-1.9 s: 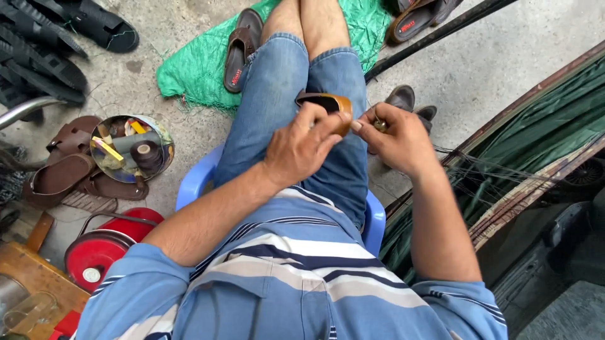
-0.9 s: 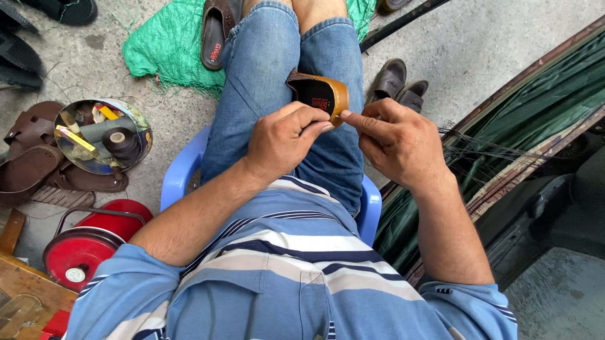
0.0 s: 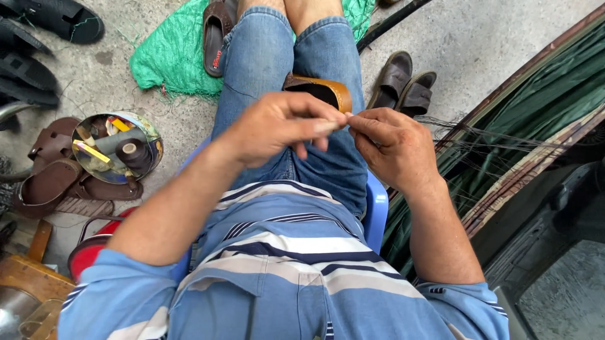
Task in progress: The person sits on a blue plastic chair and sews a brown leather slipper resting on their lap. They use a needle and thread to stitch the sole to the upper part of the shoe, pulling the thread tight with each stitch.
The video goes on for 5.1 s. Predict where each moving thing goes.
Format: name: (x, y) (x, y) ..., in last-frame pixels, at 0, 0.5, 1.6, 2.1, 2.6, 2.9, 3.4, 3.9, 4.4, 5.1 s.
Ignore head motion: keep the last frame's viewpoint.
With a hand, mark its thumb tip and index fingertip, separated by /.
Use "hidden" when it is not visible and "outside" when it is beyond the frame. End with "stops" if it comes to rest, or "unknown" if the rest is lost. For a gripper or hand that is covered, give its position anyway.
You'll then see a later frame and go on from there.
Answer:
brown leather slipper with tan sole: (320, 93) (324, 102) (310, 109) (302, 114) (314, 110) (304, 115) (307, 107) (313, 103) (317, 101) (312, 106)
brass-handled stitching awl: hidden hidden (386, 120) (371, 135) (383, 140) (365, 137) (330, 130) hidden hidden (386, 129)
black sewing thread: (248, 96) (360, 127) (339, 121) (293, 147) (345, 138) (259, 97) (236, 89) (246, 99) (238, 106) (249, 110)
left hand: (330, 126)/(339, 118) (336, 122)/(354, 109) (297, 125)/(307, 106) (286, 166)/(298, 173) (320, 137)/(320, 122) (218, 62)/(232, 52) (322, 139)/(320, 126) (341, 129)/(344, 123) (326, 124)/(341, 122) (326, 142)/(341, 114)
right hand: (355, 133)/(345, 121) (402, 150)/(383, 123) (353, 123)/(351, 113) (345, 130)/(343, 122) (356, 138)/(352, 133) (372, 138)/(354, 118) (354, 142)/(337, 128) (360, 133)/(349, 123) (350, 138)/(343, 124) (367, 127)/(363, 129)

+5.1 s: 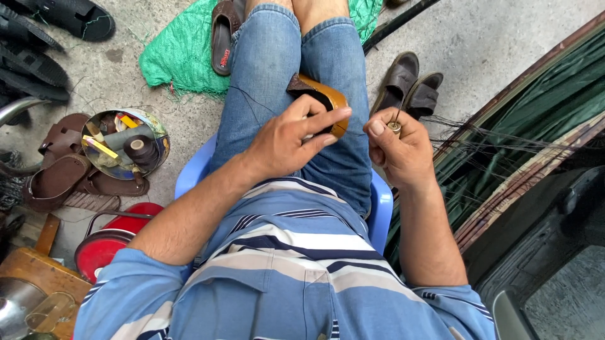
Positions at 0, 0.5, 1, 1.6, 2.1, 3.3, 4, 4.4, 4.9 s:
brown leather slipper with tan sole: (320, 100) (317, 107) (313, 107) (306, 101) (313, 101) (314, 101) (318, 96) (321, 99) (315, 108)
brass-handled stitching awl: (393, 126) (374, 143) (480, 119) (407, 130) (406, 137) hidden hidden (387, 136) (388, 130)
black sewing thread: (257, 104) (250, 105) (327, 115) (353, 131) (352, 137) (241, 110) (243, 106) (350, 131) (348, 127)
left hand: (333, 137)/(348, 108) (319, 145)/(325, 102) (305, 118)/(313, 110) (263, 119)/(288, 136) (343, 153)/(345, 122) (343, 130)/(341, 125) (332, 132)/(344, 112) (329, 122)/(348, 106) (318, 145)/(327, 103)
right hand: (374, 123)/(370, 125) (350, 146)/(350, 157) (534, 74)/(517, 78) (376, 138)/(374, 125) (372, 139)/(367, 137) (360, 129)/(348, 122) (359, 136)/(349, 123) (354, 138)/(354, 130) (352, 133)/(358, 106)

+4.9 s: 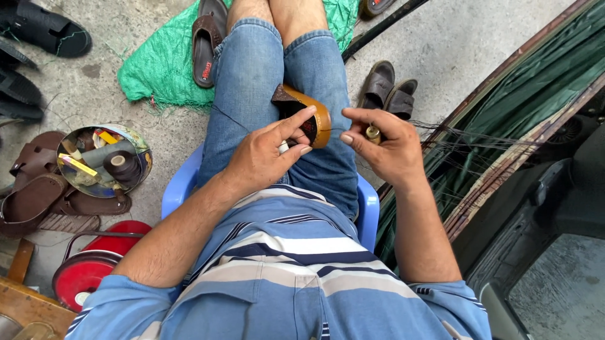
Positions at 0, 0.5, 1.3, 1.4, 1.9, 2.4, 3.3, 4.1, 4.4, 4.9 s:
brown leather slipper with tan sole: (302, 113) (303, 112) (304, 111) (304, 112) (297, 112) (307, 109) (286, 72) (285, 80) (293, 76) (302, 77)
brass-handled stitching awl: (372, 132) (377, 139) (372, 113) (453, 111) (364, 132) (372, 122) (356, 118) (311, 128) (316, 123) (326, 115)
black sewing thread: (335, 130) (339, 127) (316, 124) (316, 128) (326, 135) (338, 128) hidden (240, 111) (227, 115) (301, 127)
left hand: (307, 149)/(313, 109) (304, 145)/(311, 103) (292, 123)/(295, 103) (292, 129)/(297, 120) (287, 150)/(302, 155) (309, 124)/(318, 114) (319, 140)/(320, 108) (302, 135)/(301, 129) (318, 125)/(320, 121) (279, 136)/(274, 134)
right hand: (339, 136)/(343, 110) (349, 139)/(352, 133) (338, 107)/(336, 104) (493, 63)/(484, 73) (343, 140)/(335, 125) (344, 129)/(344, 124) (328, 126)/(329, 123) (332, 138)/(319, 128) (344, 134)/(328, 121) (346, 130)/(334, 120)

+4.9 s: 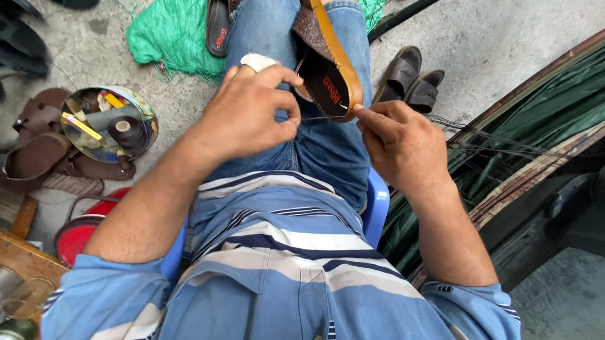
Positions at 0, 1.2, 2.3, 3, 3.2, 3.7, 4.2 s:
brown leather slipper with tan sole: (327, 62) (313, 64) (301, 65) (307, 62) (306, 62) (311, 59) (318, 60)
brass-handled stitching awl: (348, 108) (367, 134) (371, 125) (340, 118) (331, 116) hidden hidden
black sewing thread: (320, 118) (249, 98) (337, 120) (280, 79) (247, 98) (241, 110) (241, 102)
left hand: (294, 126)/(289, 123) (311, 130)/(320, 95) (270, 147)/(284, 157) (235, 58)/(240, 64) (134, 44)/(130, 57) (324, 124)/(325, 119) (339, 119)/(342, 117)
right hand: (368, 126)/(356, 115) (342, 137)/(344, 140) (347, 119)/(346, 115) (373, 114)/(359, 96) (354, 134)/(335, 114) (358, 130)/(341, 116) (368, 121)/(352, 110)

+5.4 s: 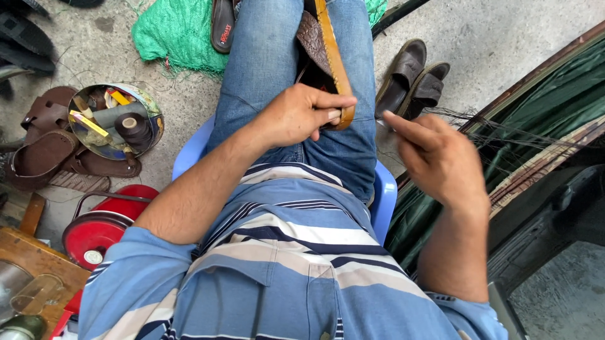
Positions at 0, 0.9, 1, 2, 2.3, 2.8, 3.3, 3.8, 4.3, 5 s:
brown leather slipper with tan sole: (326, 57) (311, 55) (313, 57) (317, 60) (309, 57) (309, 59) (313, 61) (312, 68) (319, 72) (314, 68)
brass-handled stitching awl: (380, 121) (343, 137) (339, 136) (374, 130) (358, 127) (329, 121) (329, 124) (329, 127) (329, 129) (379, 136)
black sewing thread: (364, 120) (310, 127) (310, 128) (340, 126) (306, 121) (275, 106) (248, 93) (244, 96) (239, 99) (343, 129)
left hand: (335, 114)/(354, 101) (315, 133)/(321, 97) (317, 129)/(322, 96) (316, 118)/(323, 112) (299, 113)/(303, 116) (314, 139)/(308, 110) (330, 129)/(331, 123) (313, 137)/(314, 134) (316, 124)/(323, 108) (314, 142)/(332, 111)
right hand: (401, 141)/(390, 121) (324, 134)/(314, 125) (321, 131)/(319, 122) (348, 126)/(346, 123) (357, 115)/(353, 109) (350, 132)/(333, 120) (356, 130)/(340, 117) (340, 144)/(333, 132) (342, 144)/(337, 132) (355, 134)/(355, 134)

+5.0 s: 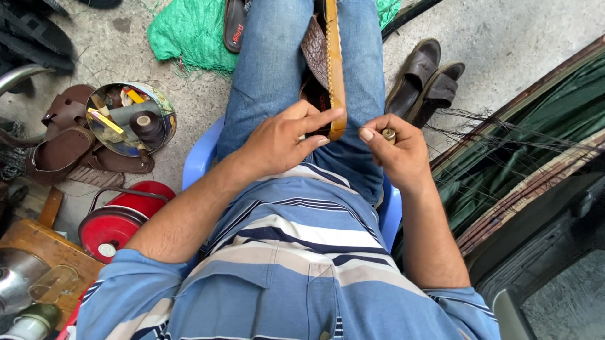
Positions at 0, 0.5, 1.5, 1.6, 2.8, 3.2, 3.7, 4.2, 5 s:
brown leather slipper with tan sole: (324, 66) (319, 56) (321, 66) (318, 62) (320, 68) (322, 85) (324, 87) (319, 91) (321, 93)
brass-handled stitching awl: (389, 135) (348, 136) (375, 143) (364, 143) hidden (328, 147) (332, 145) (336, 150) hidden
black sewing thread: (352, 127) (314, 131) (343, 139) (333, 135) (255, 102) (314, 153) (249, 114) (251, 123) (250, 125)
left hand: (323, 140)/(341, 110) (317, 137)/(323, 110) (320, 131)/(324, 112) (331, 147)/(338, 125) (330, 135)/(333, 132) (295, 158)/(290, 155) (318, 147)/(327, 131) (306, 154)/(306, 138) (317, 156)/(312, 146)
right hand: (364, 133)/(364, 133) (322, 132)/(320, 127) (353, 143)/(356, 140) (344, 146)/(346, 139) (357, 141)/(341, 129) (345, 166)/(331, 152) (347, 162)/(339, 148) (354, 167)/(343, 154) (357, 163)/(335, 147)

